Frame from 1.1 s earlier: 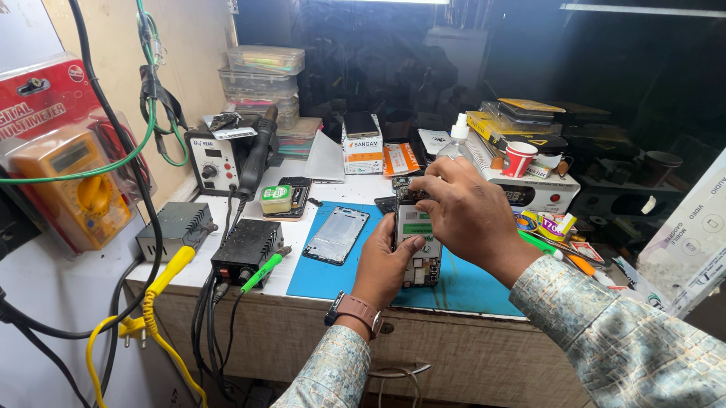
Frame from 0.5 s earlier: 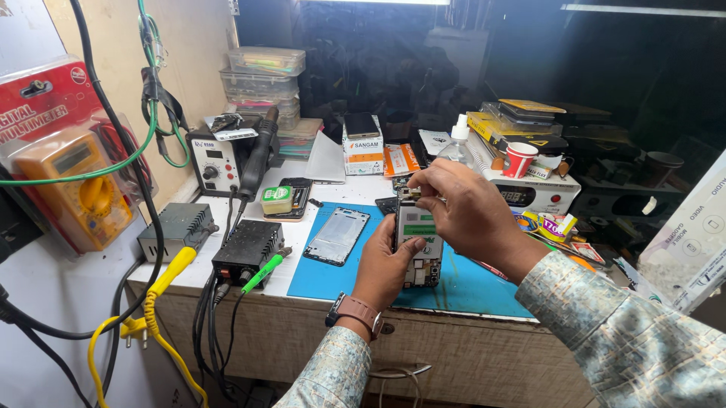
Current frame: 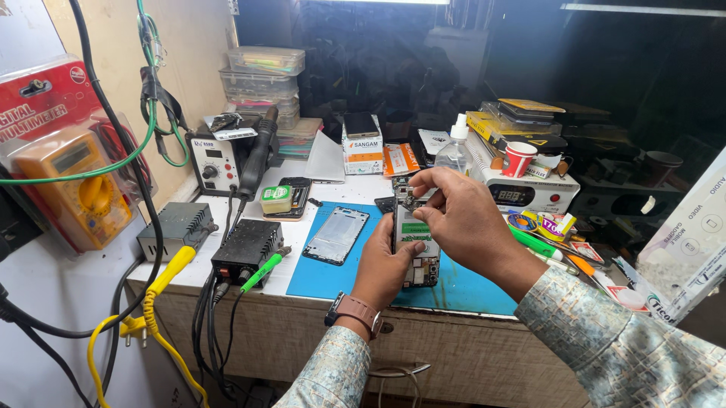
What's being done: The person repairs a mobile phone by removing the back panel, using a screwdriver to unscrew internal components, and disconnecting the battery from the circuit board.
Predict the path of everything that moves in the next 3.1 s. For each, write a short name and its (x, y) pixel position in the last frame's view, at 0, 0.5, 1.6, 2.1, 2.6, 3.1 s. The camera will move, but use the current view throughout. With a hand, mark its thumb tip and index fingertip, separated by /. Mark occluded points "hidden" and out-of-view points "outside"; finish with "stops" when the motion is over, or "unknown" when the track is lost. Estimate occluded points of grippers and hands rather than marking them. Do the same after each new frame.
opened phone with white-green battery: (416, 232) (422, 234) (428, 280) stops
small metal shield plate: (417, 201) (431, 219) (456, 258) (420, 232) (429, 225) (455, 240)
left hand: (423, 240)/(416, 223) (426, 246)/(414, 200) (411, 281)/(413, 255) (416, 277)/(407, 253) (387, 256)/(397, 245) (402, 259)/(403, 259)
right hand: (415, 211)/(413, 190) (434, 230)/(431, 210) (453, 253)/(445, 253) (420, 231)/(413, 227) (426, 224)/(416, 217) (452, 250)/(444, 241)

